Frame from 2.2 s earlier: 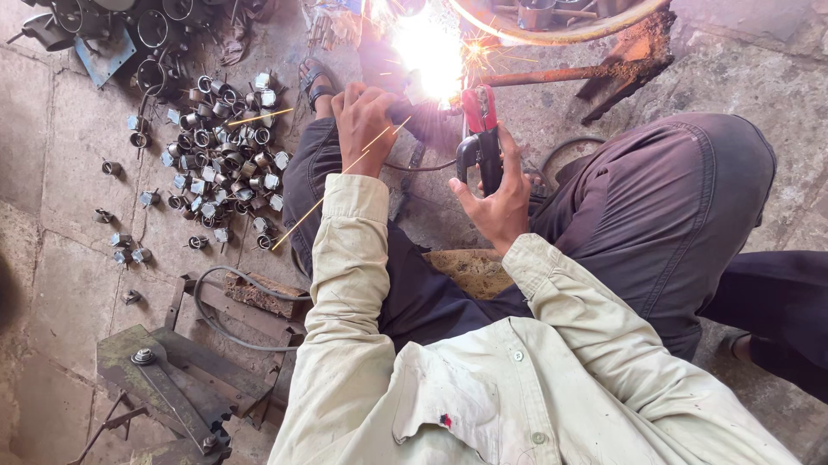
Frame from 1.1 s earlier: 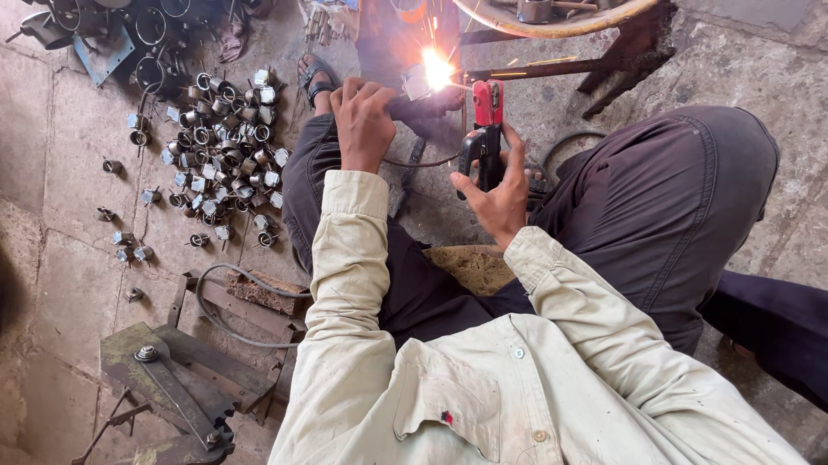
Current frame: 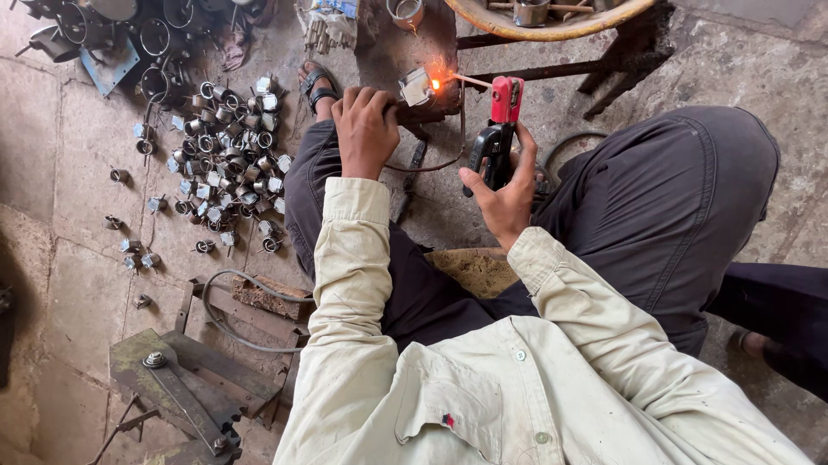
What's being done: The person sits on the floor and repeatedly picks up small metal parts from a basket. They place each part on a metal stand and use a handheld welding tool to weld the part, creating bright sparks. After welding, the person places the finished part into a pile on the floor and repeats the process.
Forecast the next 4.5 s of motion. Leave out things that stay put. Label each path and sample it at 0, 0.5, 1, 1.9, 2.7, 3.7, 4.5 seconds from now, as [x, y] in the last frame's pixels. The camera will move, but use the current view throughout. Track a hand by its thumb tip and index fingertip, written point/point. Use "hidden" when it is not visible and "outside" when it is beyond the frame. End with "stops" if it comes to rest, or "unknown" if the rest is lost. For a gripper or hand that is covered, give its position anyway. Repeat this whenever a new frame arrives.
red and black welding electrode holder: [499, 129] [506, 134] [508, 139] [557, 117] [561, 120] [505, 140] [484, 130]
small metal cup with square plate: [417, 88] [418, 93] [315, 82] hidden hidden hidden hidden
small metal cup with square plate: hidden hidden hidden hidden outside [420, 91] [420, 86]
left hand: [393, 109]/[391, 101] [387, 110]/[391, 97] [301, 121]/[297, 108] outside outside [398, 112]/[401, 102] [393, 113]/[396, 100]
right hand: [464, 171]/[516, 122] [469, 170]/[522, 124] [473, 174]/[525, 131] [509, 145]/[568, 112] [519, 147]/[572, 116] [470, 174]/[520, 130] [453, 172]/[500, 119]

